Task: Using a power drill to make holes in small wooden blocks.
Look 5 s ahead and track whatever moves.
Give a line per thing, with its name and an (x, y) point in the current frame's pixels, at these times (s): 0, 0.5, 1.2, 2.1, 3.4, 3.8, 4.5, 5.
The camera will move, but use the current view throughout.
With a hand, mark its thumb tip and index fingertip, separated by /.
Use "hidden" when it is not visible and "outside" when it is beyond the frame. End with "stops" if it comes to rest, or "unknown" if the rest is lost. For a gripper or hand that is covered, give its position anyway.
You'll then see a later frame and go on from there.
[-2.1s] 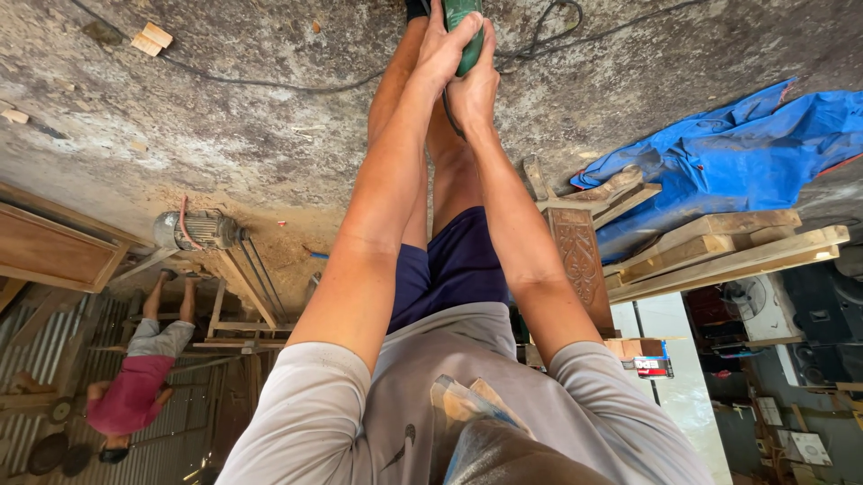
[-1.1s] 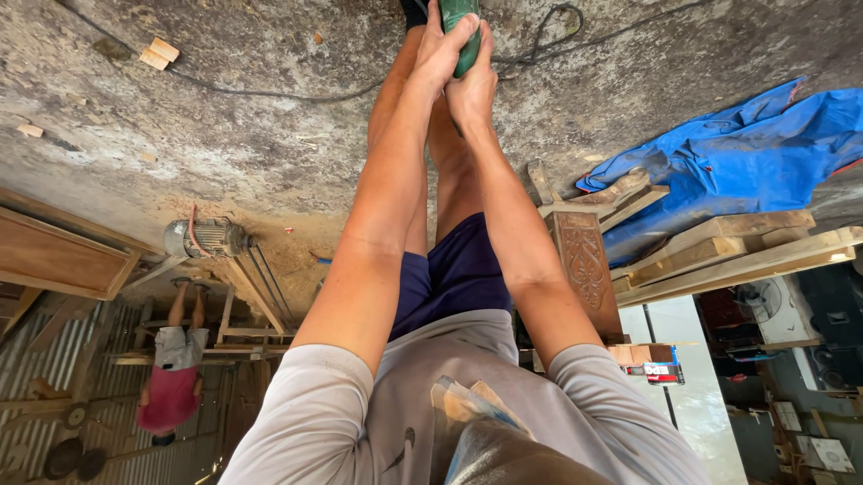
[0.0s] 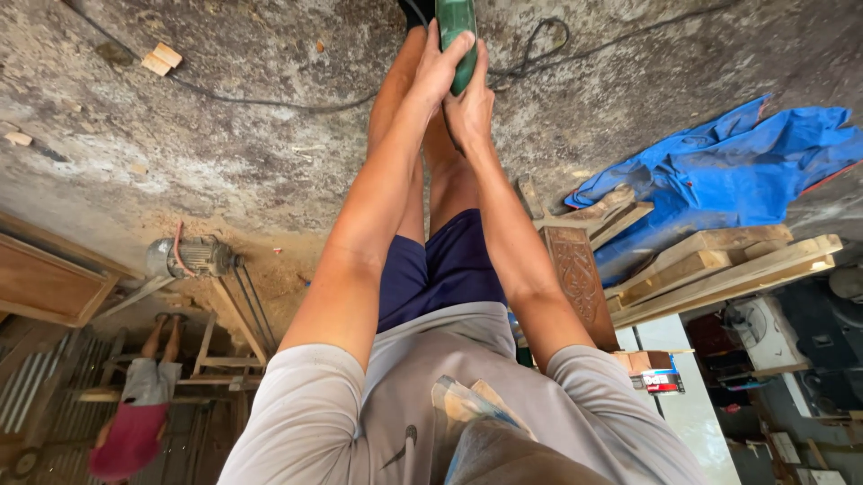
green power drill: (457, 27) (454, 29) (432, 12) (428, 9) (429, 17) (430, 19) (432, 25) (433, 28)
left hand: (467, 34)/(435, 13) (462, 49)/(428, 16) (445, 26)/outside (436, 13)/outside (435, 8)/outside (434, 9)/outside (431, 8)/outside (432, 6)/(437, 7)
right hand: (445, 82)/(485, 38) (437, 94)/(484, 44) (421, 78)/(466, 25) (417, 66)/(457, 12) (414, 56)/(452, 3) stops

